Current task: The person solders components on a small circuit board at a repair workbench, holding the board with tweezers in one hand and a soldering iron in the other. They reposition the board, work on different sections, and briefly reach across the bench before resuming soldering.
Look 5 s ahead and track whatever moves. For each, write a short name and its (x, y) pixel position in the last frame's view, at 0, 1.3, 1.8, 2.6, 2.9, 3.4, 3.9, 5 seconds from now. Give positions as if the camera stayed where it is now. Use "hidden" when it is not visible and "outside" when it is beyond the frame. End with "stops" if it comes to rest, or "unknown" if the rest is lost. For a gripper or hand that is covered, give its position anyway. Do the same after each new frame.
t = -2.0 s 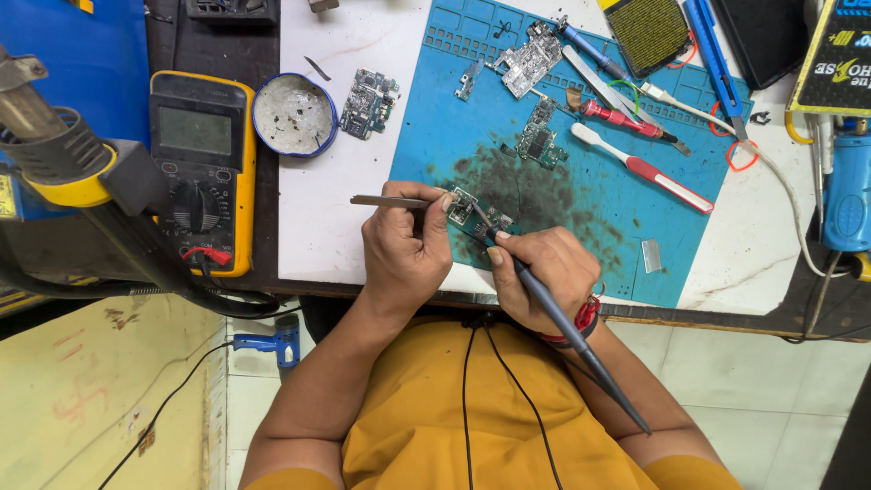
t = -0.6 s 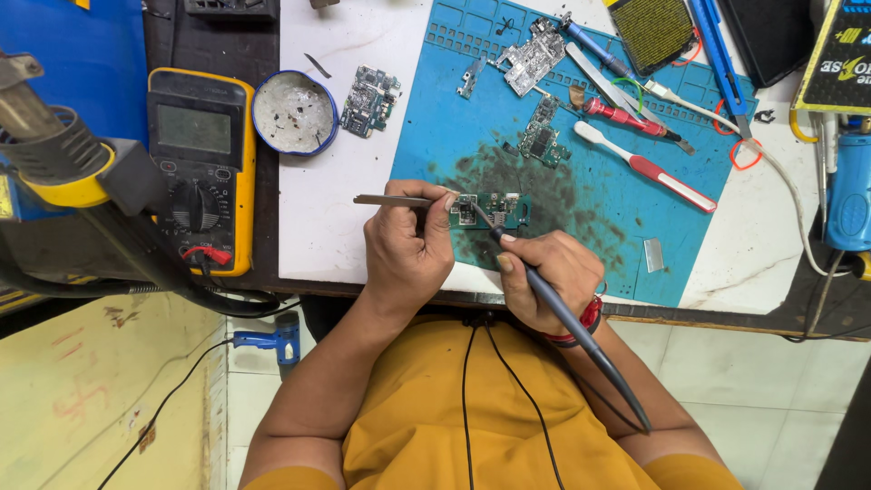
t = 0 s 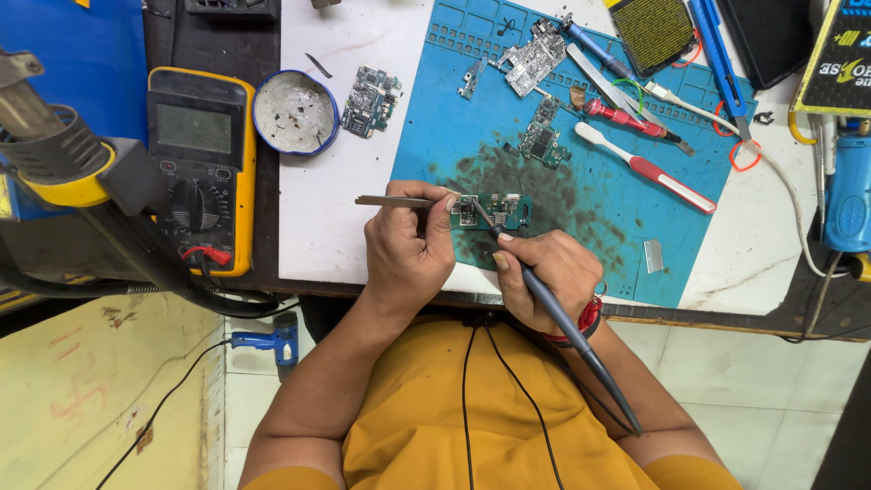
blue-grey soldering iron: (561, 316) (572, 311) (569, 310) (571, 307) (583, 307) (577, 308) stops

